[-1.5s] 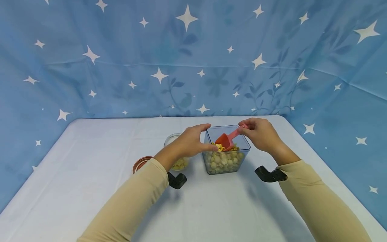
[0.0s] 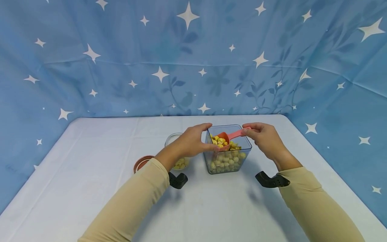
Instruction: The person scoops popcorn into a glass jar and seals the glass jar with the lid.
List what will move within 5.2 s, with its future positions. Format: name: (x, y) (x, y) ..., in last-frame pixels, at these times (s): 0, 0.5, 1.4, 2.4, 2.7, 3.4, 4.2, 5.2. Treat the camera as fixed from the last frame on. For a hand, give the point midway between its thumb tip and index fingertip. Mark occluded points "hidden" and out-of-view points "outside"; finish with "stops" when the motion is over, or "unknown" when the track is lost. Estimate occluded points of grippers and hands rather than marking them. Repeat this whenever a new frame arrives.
pink plastic scoop: (227, 138) (229, 135) (234, 129) (210, 126) (204, 128) (198, 132) (202, 131) (231, 135)
right hand: (245, 128) (252, 126) (259, 122) (236, 116) (230, 117) (221, 117) (228, 117) (258, 126)

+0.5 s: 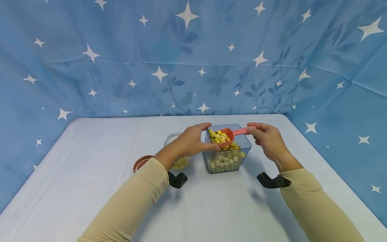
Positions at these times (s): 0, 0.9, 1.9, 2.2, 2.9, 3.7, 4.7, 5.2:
pink plastic scoop: (229, 135) (233, 129) (209, 126) (204, 128) (197, 132) (201, 131) (230, 135) (227, 140)
right hand: (252, 126) (258, 122) (235, 116) (229, 116) (220, 117) (227, 117) (258, 125) (251, 131)

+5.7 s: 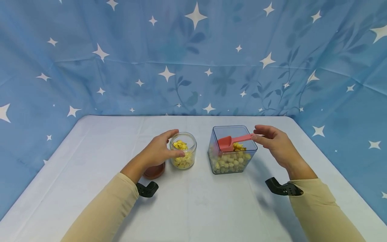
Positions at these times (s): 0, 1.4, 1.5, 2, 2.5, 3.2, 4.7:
round brown jar lid: (154, 171) (153, 166) (154, 166) (157, 152) (159, 143) (185, 137) (183, 141)
left hand: (184, 141) (155, 165) (155, 165) (159, 151) (165, 141) (190, 135) (182, 146)
right hand: (257, 131) (188, 142) (189, 143) (189, 143) (189, 144) (189, 144) (189, 141)

